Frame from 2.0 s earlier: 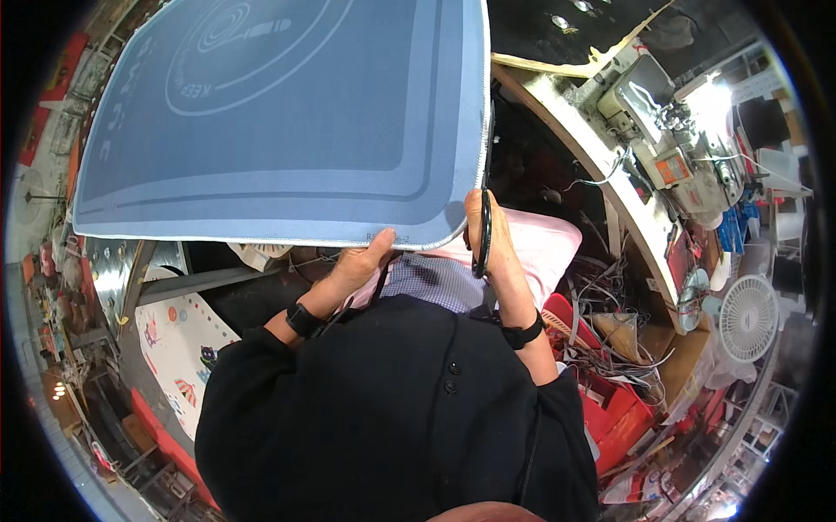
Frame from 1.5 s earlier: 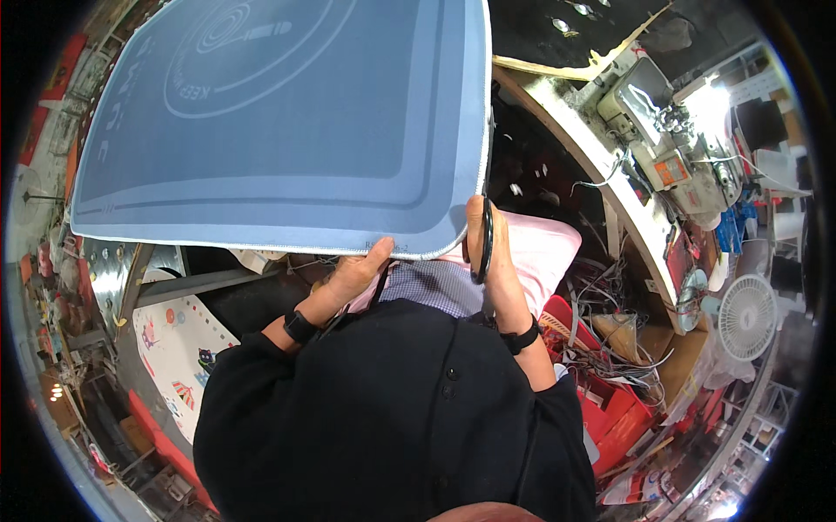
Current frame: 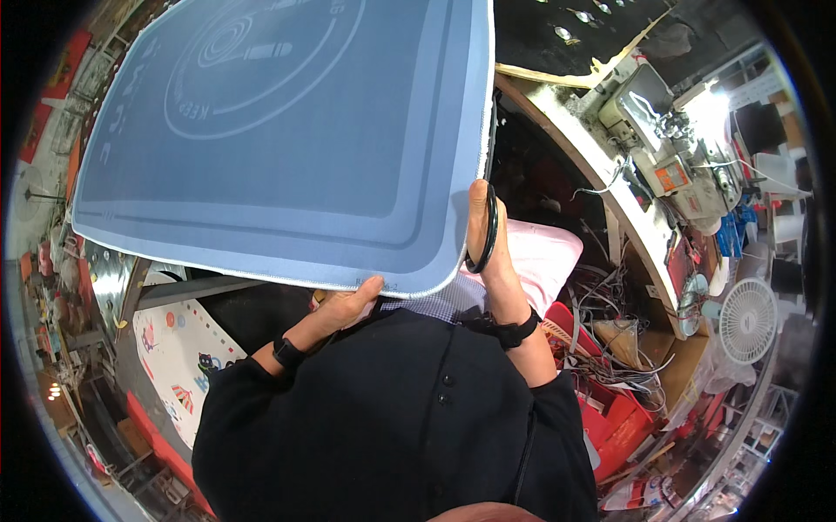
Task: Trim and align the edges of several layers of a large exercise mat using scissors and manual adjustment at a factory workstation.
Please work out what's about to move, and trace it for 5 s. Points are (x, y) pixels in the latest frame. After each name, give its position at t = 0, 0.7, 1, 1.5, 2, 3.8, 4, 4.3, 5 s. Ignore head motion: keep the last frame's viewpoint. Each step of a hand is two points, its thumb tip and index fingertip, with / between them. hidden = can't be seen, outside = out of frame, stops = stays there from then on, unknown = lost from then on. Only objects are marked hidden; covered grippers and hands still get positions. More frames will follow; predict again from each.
large blue exercise mat: (265, 107) (260, 111) (259, 112) (257, 117) (255, 115) (248, 119) (248, 121) stops
black-handled scissors: (491, 204) (489, 188) (486, 191) (489, 188) (493, 177) (493, 148) (493, 135) (490, 134) (494, 120)
left hand: (377, 281)/(389, 266) (368, 303)/(375, 288) (363, 305)/(369, 286) (363, 314)/(368, 293) (359, 324)/(364, 300) unknown
right hand: (475, 180)/(459, 203) (479, 167)/(463, 190) (472, 171)/(459, 201) (478, 162)/(458, 194) (481, 154)/(460, 182) (477, 125)/(468, 162) (487, 110)/(461, 143) (478, 111)/(467, 152) (483, 94)/(463, 135)

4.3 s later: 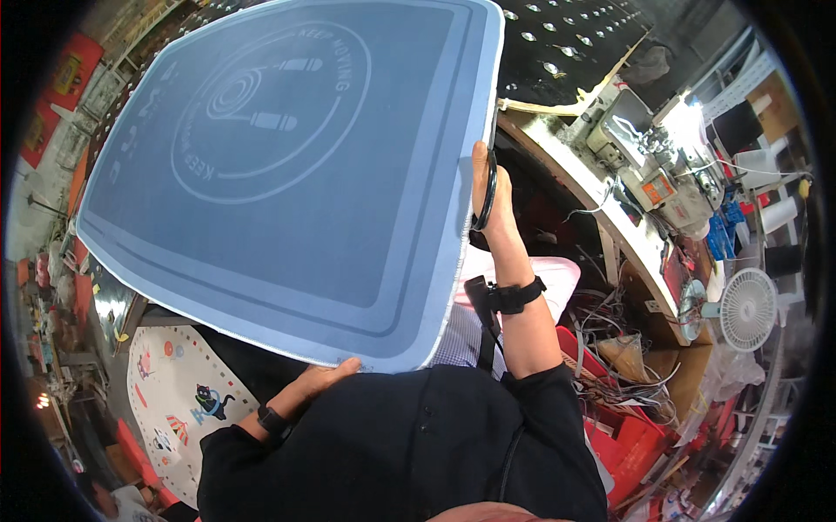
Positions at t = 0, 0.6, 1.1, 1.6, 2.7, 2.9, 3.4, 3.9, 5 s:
large blue exercise mat: (266, 146) (265, 147) (266, 146) (264, 147) (264, 151) (253, 160) (242, 171) (243, 169) (275, 161)
black-handled scissors: (491, 164) (494, 152) (495, 147) (499, 135) (503, 115) (491, 106) (484, 112) (491, 107) (638, 250)
left hand: (358, 363)/(360, 348) (351, 364)/(355, 366) (351, 366)/(355, 360) (348, 370)/(353, 371) (347, 375)/(352, 373) (340, 379)/(344, 373) (321, 382)/(326, 364) (320, 384)/(323, 359) (284, 355)/(294, 360)
right hand: (480, 143)/(470, 183) (485, 127)/(466, 167) (487, 121)/(465, 154) (486, 108)/(467, 126) (493, 87)/(488, 100) (492, 76)/(471, 103) (484, 81)/(464, 112) (491, 76)/(473, 100) (634, 238)/(629, 249)

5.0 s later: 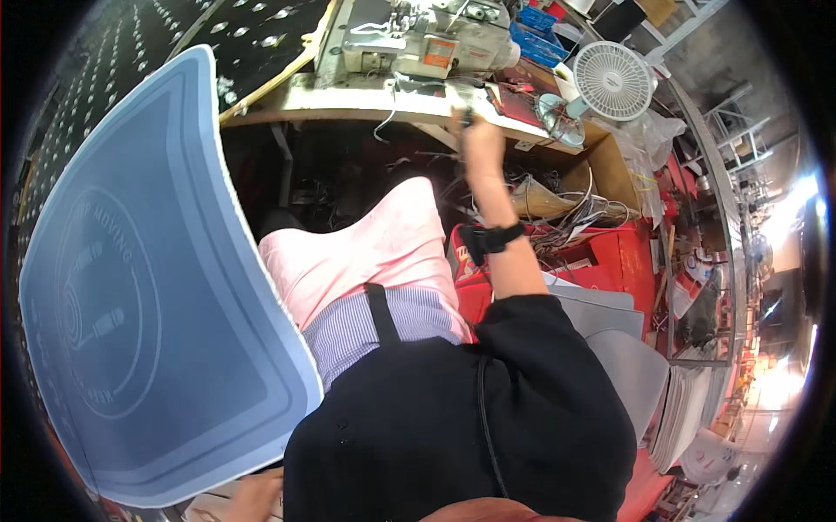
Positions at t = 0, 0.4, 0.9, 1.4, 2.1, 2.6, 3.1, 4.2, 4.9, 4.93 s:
large blue exercise mat: (128, 307) (92, 278) (105, 275) (96, 295) (148, 223) (153, 235) (131, 239) (150, 220) (147, 213) (144, 212)
black-handled scissors: (466, 120) (541, 76) (546, 101) stops
left hand: (253, 444)/(269, 439) (189, 103)/(208, 73) (216, 54)/(222, 51) (211, 29)/(207, 27) (306, 23)/(317, 11) (321, 31)/(318, 11) (315, 17)/outside (279, 48)/(277, 29) (277, 50)/(275, 33) unknown
right hand: (460, 113)/(465, 124) (540, 91)/(553, 96) (253, 83)/(263, 67) (240, 61)/(250, 57) outside/(322, 3) (369, 61)/(378, 68) (652, 343)/(654, 342) (316, 59)/(328, 58) (327, 96)/(333, 96) (327, 99)/(332, 98)

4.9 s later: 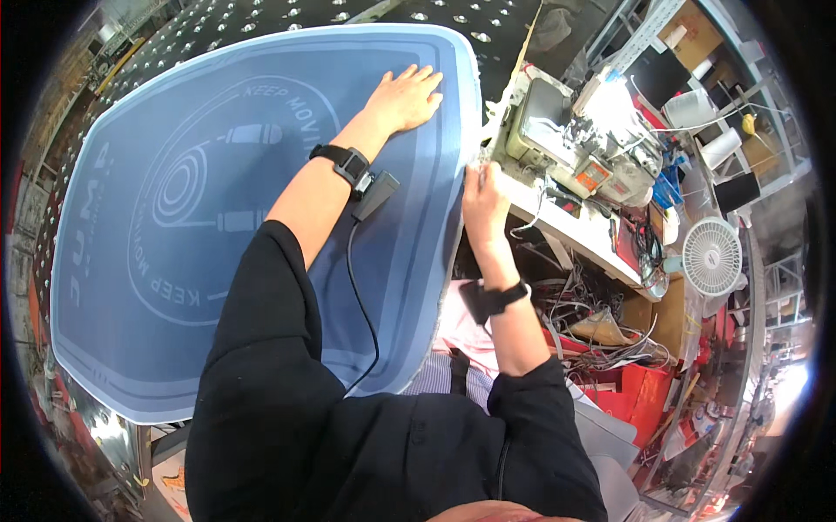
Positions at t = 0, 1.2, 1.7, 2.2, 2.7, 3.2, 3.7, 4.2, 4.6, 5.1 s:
large blue exercise mat: (242, 198) (194, 245) (231, 223) (222, 235) (238, 212) (261, 171) (267, 169) (261, 172) (264, 173) (255, 178)
right hand: (473, 174)/(477, 174) (631, 300)/(631, 296) (466, 175)/(488, 170) (531, 222)/(532, 224) (462, 227)/(480, 236) (500, 145)/(498, 150) (493, 163)/(499, 166) (517, 187)/(518, 193) (494, 179)/(497, 191) (564, 260)/(575, 253)

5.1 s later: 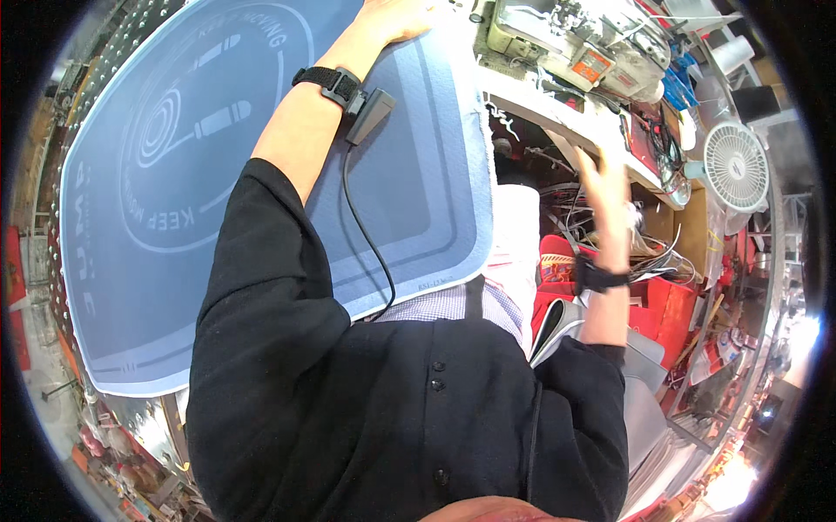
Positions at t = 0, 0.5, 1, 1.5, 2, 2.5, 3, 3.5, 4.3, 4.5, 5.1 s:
right hand: (580, 166)/(591, 159) (614, 180)/(617, 182) (526, 141)/(529, 145) (484, 148)/(505, 147) (622, 249)/(631, 242) (520, 154)/(525, 164) (491, 151)/(505, 143) (500, 141)/(498, 154) (547, 131)/(544, 153) (568, 127)/(554, 136) (569, 138)/(564, 164)

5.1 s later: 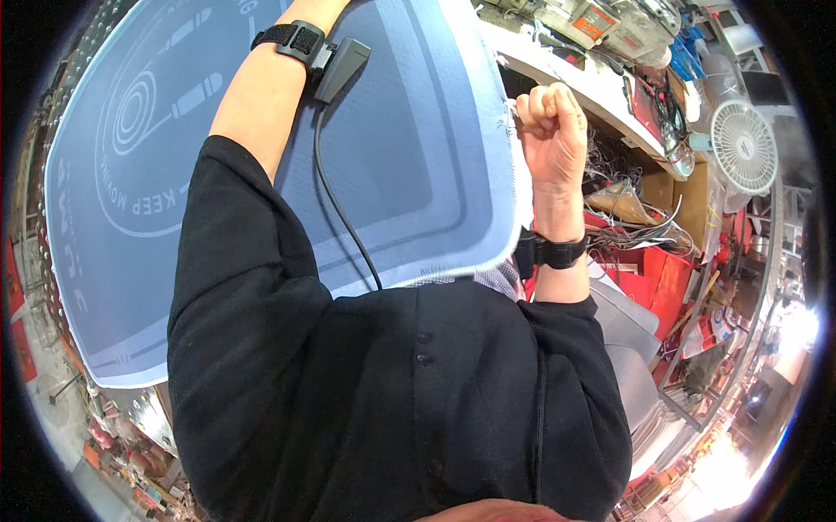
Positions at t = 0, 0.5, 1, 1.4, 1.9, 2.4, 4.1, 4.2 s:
left hand: outside outside outside outside outside outside (486, 96)/(482, 90) (487, 97)/(482, 91)
right hand: (561, 90)/(556, 118) (562, 89)/(561, 95) (555, 158)/(557, 164) (527, 154)/(534, 149) (576, 169)/(590, 164) (497, 143)/(500, 147) (492, 112)/(488, 110) (496, 110)/(491, 108)

